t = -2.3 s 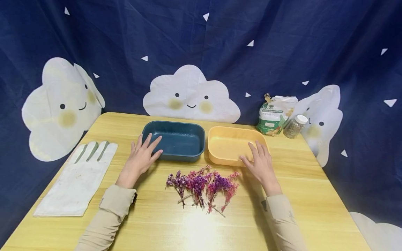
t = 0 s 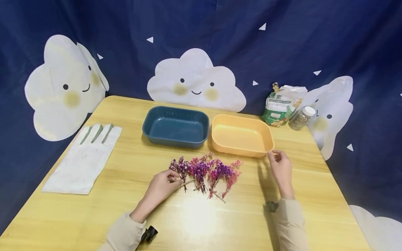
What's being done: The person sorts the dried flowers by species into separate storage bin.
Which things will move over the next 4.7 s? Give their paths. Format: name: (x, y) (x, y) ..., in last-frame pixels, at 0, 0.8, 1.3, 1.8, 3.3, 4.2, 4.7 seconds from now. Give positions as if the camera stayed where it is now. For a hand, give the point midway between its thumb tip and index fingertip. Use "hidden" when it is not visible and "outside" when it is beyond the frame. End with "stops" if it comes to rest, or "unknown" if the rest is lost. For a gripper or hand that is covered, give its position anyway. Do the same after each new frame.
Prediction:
purple dried flower sprig: (181, 168) (180, 167) (179, 167) (180, 162) (197, 128) (223, 122) (228, 125)
left hand: (180, 180) (180, 185) (180, 187) (175, 180) (193, 146) (218, 133) (222, 135)

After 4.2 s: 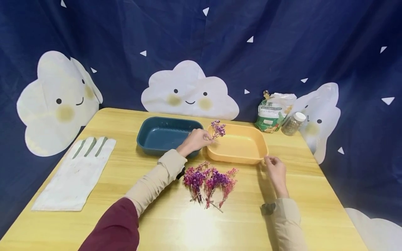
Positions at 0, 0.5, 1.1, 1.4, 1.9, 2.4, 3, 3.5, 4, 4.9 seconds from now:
purple dried flower sprig: (217, 130) (222, 133) (218, 140) stops
left hand: (212, 142) (217, 143) (218, 141) (219, 141) (203, 149) (196, 173) (199, 193) (198, 195) stops

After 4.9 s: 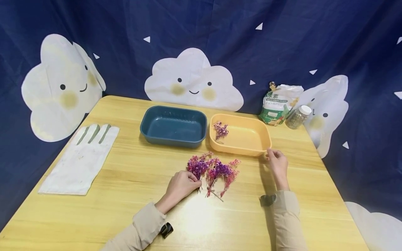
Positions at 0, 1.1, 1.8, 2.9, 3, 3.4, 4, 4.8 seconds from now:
purple dried flower sprig: (198, 169) (205, 135) (223, 126) (233, 138) stops
left hand: (198, 185) (205, 150) (219, 137) (228, 136) (227, 136) (223, 135) (216, 147) (213, 184)

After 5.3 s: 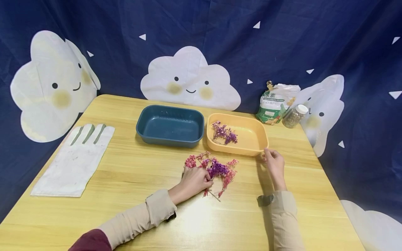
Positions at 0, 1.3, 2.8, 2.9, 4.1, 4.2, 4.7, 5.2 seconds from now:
purple dried flower sprig: (217, 169) (221, 160) (235, 129) (235, 129) (239, 141) stops
left hand: (211, 184) (215, 175) (229, 141) (229, 140) (232, 139) (232, 139) (223, 141) (205, 152)

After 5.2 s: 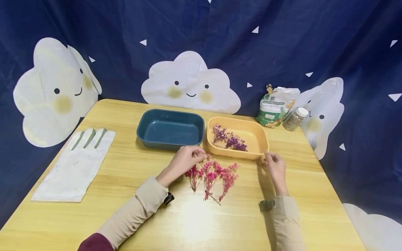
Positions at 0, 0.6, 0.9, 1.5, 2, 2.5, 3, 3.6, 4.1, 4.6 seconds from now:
light pink dried flower sprig: (229, 178) (229, 178) (229, 178) (229, 178) (228, 178) (230, 178) (230, 173) (235, 170) (227, 154) (214, 135)
left hand: (205, 156) (177, 149) (155, 133) (136, 129) (135, 131) stops
right hand: (266, 154) (260, 159) (249, 168) (234, 186) (225, 192) (227, 193) (231, 190) (236, 186) (228, 170) (214, 153)

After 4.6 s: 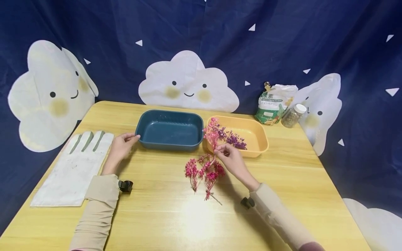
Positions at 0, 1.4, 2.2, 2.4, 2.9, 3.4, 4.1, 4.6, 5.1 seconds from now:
light pink dried flower sprig: (213, 135) (165, 122) (167, 129) stops
right hand: (214, 152) (170, 133) (171, 135) (172, 135) (177, 135) (191, 142) (210, 163) (214, 180) (211, 191)

